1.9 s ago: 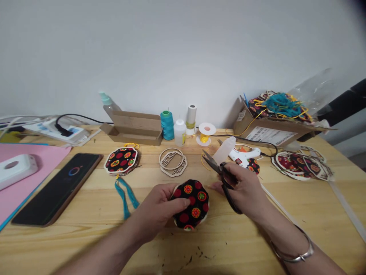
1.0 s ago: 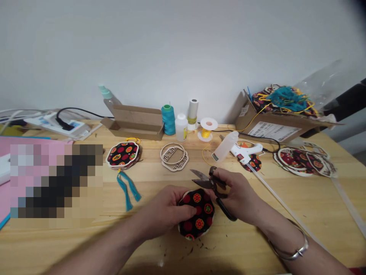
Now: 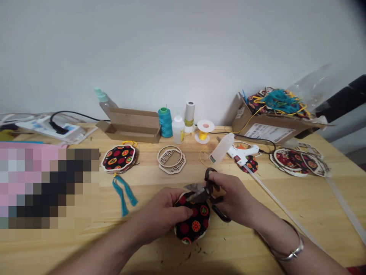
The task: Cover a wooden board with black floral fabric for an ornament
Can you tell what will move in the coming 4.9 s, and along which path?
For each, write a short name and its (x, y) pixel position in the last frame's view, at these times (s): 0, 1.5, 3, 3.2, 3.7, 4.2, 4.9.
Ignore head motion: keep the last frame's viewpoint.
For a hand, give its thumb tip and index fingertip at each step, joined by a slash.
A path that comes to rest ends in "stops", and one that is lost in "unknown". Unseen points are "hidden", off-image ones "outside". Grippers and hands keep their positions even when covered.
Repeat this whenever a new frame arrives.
wooden board covered with black floral fabric: (192, 218) (188, 214) (182, 189) stops
black-handled scissors: (208, 192) (215, 183) (209, 182) (210, 179) (210, 180) (211, 180) (212, 177)
left hand: (196, 215)/(206, 215) (193, 210)/(199, 204) (184, 185)/(185, 171) stops
right hand: (209, 197)/(211, 195) (201, 202)/(206, 191) (209, 190)/(213, 182) (212, 187)/(215, 176) (214, 186)/(219, 180) (214, 183)/(220, 180) (214, 181)/(218, 177)

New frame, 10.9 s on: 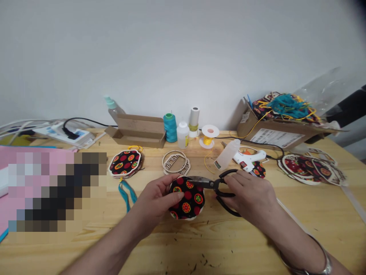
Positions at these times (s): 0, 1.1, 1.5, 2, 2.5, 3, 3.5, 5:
wooden board covered with black floral fabric: (186, 199) (187, 199) (186, 196) (183, 191) (189, 206) (189, 207) (189, 207) (192, 221)
left hand: (188, 193)/(189, 178) (188, 195)/(190, 180) (187, 191)/(187, 177) (184, 186)/(183, 173) (192, 202)/(197, 183) (192, 203)/(197, 185) (192, 203)/(197, 186) (195, 211)/(200, 187)
right hand: (220, 190)/(227, 186) (219, 187)/(228, 187) (218, 189)/(229, 183) (219, 191)/(226, 186) (215, 192)/(224, 191) (216, 193)/(223, 190) (216, 193)/(223, 190) (206, 207)/(212, 197)

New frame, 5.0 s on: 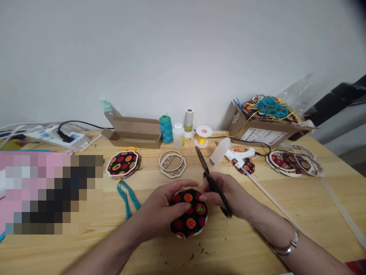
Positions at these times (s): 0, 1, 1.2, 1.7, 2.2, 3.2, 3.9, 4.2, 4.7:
wooden board covered with black floral fabric: (188, 213) (178, 194) stops
left hand: (190, 204)/(195, 183) (181, 181)/(179, 170) stops
right hand: (200, 199)/(206, 191) (210, 192)/(217, 190) (212, 189)/(217, 187) (211, 187)/(216, 184) (211, 183)/(216, 183) stops

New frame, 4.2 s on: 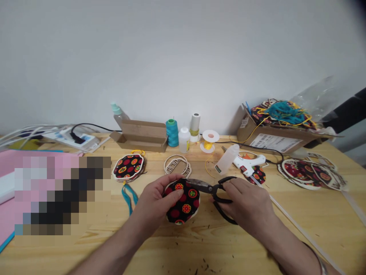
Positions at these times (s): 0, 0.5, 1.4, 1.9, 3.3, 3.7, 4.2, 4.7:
wooden board covered with black floral fabric: (182, 202) (182, 202) (181, 202) (183, 202) (194, 221) (192, 211) (183, 200) (183, 200)
black-handled scissors: (216, 192) (216, 192) (215, 192) (220, 187) (221, 194) (223, 185) (213, 193) (212, 193)
left hand: (186, 190)/(183, 177) (186, 189)/(184, 178) (187, 190)/(184, 178) (187, 189)/(184, 178) (198, 196)/(201, 201) (197, 201)/(199, 192) (187, 190)/(189, 182) (188, 190)/(190, 181)
right hand: (216, 194)/(225, 194) (217, 192)/(225, 193) (220, 189)/(227, 197) (215, 190)/(227, 195) (206, 212)/(214, 204) (210, 203)/(217, 195) (213, 199)/(219, 192) (215, 196)/(220, 191)

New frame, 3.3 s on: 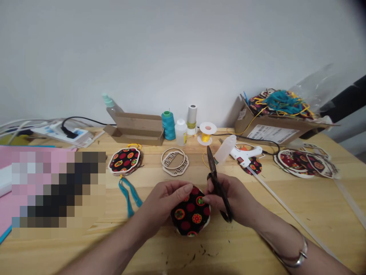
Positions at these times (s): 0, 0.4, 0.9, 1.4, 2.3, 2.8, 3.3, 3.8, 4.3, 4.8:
wooden board covered with black floral fabric: (190, 211) (189, 201) (180, 191) (179, 191) (179, 193) stops
black-handled scissors: (217, 184) (219, 176) (210, 183) stops
left hand: (194, 187)/(197, 192) (193, 192)/(196, 183) (183, 181)/(186, 173) (184, 181)/(187, 173) (185, 183)/(188, 176) (186, 184)/(187, 178) (184, 183)/(187, 176) (185, 185)/(189, 176) (185, 184)/(189, 177) (186, 185)/(190, 174)
right hand: (202, 202)/(210, 194) (206, 193)/(213, 186) (209, 190)/(215, 183) (211, 186)/(216, 182) (213, 185)/(219, 186) (213, 186)/(219, 187) (210, 189)/(217, 181) (211, 187)/(216, 182) (211, 186)/(219, 184) (213, 185)/(220, 186)

